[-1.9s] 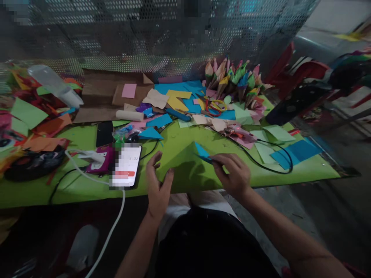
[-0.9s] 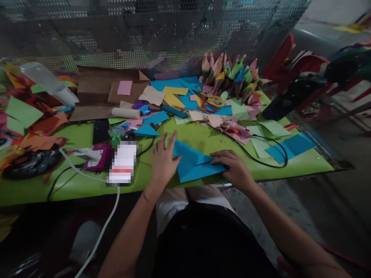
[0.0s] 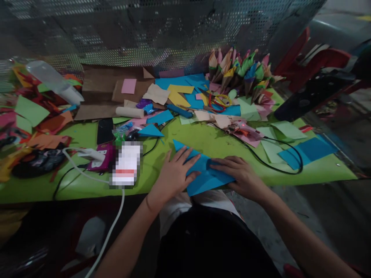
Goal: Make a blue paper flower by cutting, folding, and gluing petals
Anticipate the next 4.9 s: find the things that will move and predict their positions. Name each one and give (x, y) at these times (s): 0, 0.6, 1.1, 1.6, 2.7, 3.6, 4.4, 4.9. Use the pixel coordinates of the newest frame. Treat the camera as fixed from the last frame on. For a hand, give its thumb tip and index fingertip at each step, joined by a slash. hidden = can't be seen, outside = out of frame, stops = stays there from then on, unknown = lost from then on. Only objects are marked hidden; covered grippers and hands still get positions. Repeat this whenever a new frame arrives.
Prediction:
blue folded paper sheet: (204, 173) (203, 173) (203, 172) (198, 165) (196, 156) (197, 156) (190, 155) (192, 156)
left hand: (198, 172)/(199, 157) (196, 164)/(196, 151) (193, 165)/(196, 150) (188, 183)/(195, 173) (183, 167)/(185, 156) (196, 187)/(197, 167) (203, 187)/(204, 167) (203, 185)/(203, 168)
right hand: (228, 178)/(209, 167) (231, 179)/(209, 167) (231, 179)/(210, 167) (230, 172)/(212, 168) (217, 161)/(217, 146) (215, 182)/(206, 169) (215, 176)/(204, 167) (193, 116)/(189, 114)

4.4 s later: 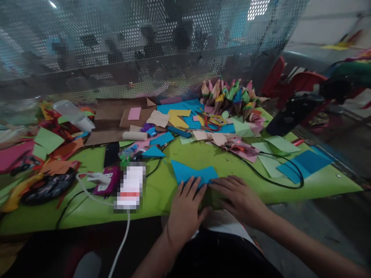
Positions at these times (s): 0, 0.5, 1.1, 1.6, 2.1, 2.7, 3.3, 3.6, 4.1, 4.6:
blue utility knife: (180, 132) (180, 132) (178, 130) (223, 152) (256, 185) (258, 188) (255, 189) (256, 190) (256, 193) (248, 196)
left hand: (209, 208)/(207, 186) (208, 206)/(207, 187) (202, 190)/(203, 180) (201, 190)/(200, 168) (198, 184)/(196, 178) (195, 178)/(193, 175) (195, 180)/(203, 176) (204, 189)/(210, 176) stops
right hand: (219, 195)/(208, 186) (193, 136)/(190, 134) (181, 132)/(185, 129) (226, 157)/(222, 147) (257, 191)/(249, 180) (259, 192)/(247, 183) (257, 191)/(242, 181) (258, 193)/(243, 184) (258, 197)/(242, 187) (253, 201)/(239, 190)

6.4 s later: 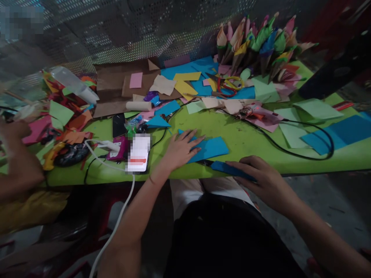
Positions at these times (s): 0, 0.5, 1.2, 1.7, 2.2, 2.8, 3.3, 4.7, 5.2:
blue folded paper sheet: (200, 147) (200, 147) (190, 143) (183, 137) (181, 124) (196, 120) (189, 124) (170, 120) (186, 124)
blue utility knife: (231, 171) (221, 171) (199, 104) (181, 99) stops
red and yellow handled scissors: (228, 83) (228, 83) (228, 83) (228, 83) (228, 83) (228, 83) (228, 83) (228, 83) (216, 85)
blue paper strip: hidden hidden (207, 147) (196, 125) (226, 62) (216, 96) stops
left hand: (200, 149)/(205, 138) (199, 149)/(205, 137) (195, 152)/(193, 138) (188, 135)/(189, 129) (176, 116)/(175, 122) (195, 108)/(192, 115) (183, 105)/(179, 110) (153, 104)/(156, 105) (172, 104)/(171, 107)
right hand: (236, 175)/(226, 164) (226, 176)/(216, 165) (200, 107)/(196, 100) (197, 116)/(195, 113) (229, 74)/(228, 72) (199, 114)/(203, 114) (198, 119)/(202, 119) (202, 117)/(198, 118) (222, 90)/(222, 83)

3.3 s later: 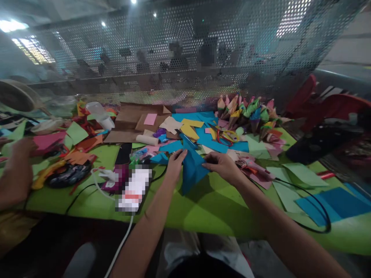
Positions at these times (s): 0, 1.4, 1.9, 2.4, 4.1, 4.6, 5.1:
blue folded paper sheet: (192, 167) (175, 159) (189, 165) (189, 164) (182, 159) stops
red and yellow handled scissors: (227, 136) (227, 136) (217, 134) (239, 131) (215, 167) (213, 172) (212, 172)
left hand: (189, 149)/(185, 151) (163, 143)/(165, 143) (179, 147)/(178, 147) (186, 153)/(184, 151) (181, 149)/(180, 150) stops
right hand: (200, 165)/(204, 164) (204, 162)/(201, 161) (223, 140)/(223, 133) (236, 134)/(236, 131) (218, 171)/(208, 167) (212, 181)/(206, 172) unknown

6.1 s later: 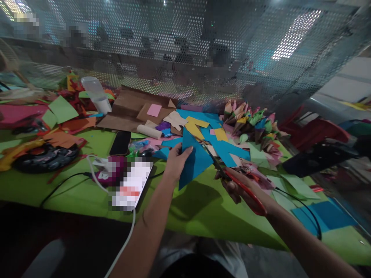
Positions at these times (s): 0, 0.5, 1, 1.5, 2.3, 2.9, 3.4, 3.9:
blue folded paper sheet: (194, 158) (194, 158) (194, 158) (193, 158) (195, 161) (196, 162) (195, 162) (198, 165)
left hand: (196, 146)/(192, 146) (195, 146)/(192, 145) (195, 146)/(192, 146) (196, 146)/(192, 147) (198, 147)/(192, 148) (198, 148)/(195, 148) (198, 148)/(195, 148) (202, 151)/(198, 151)
right hand: (226, 184)/(216, 180) (223, 184)/(216, 180) (221, 182)/(219, 181) (219, 185)/(218, 182) (223, 184)/(219, 184) (217, 181)/(221, 183) (217, 181)/(219, 182) (220, 180)/(222, 184)

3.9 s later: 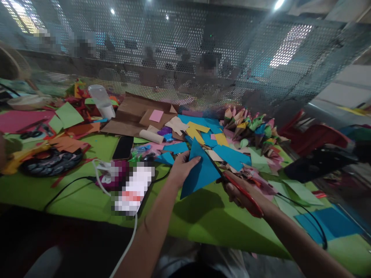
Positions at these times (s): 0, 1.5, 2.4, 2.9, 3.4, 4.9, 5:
blue folded paper sheet: (199, 170) (203, 177) (207, 184) (206, 185) (203, 172) (217, 174) (216, 176)
red and yellow handled scissors: (229, 180) (229, 181) (229, 182) (227, 181) (239, 157) (232, 147) (232, 147)
left hand: (203, 156)/(199, 156) (201, 154)/(198, 157) (207, 159)/(204, 161) (207, 158)/(203, 163) (196, 153)/(193, 153) (212, 188)/(206, 165) (206, 186)/(202, 170)
right hand: (222, 185)/(224, 189) (216, 188)/(225, 188) (217, 187)/(224, 187) (216, 184)/(221, 186) (227, 158)/(228, 157) (222, 176)/(225, 183) (228, 179)/(226, 186)

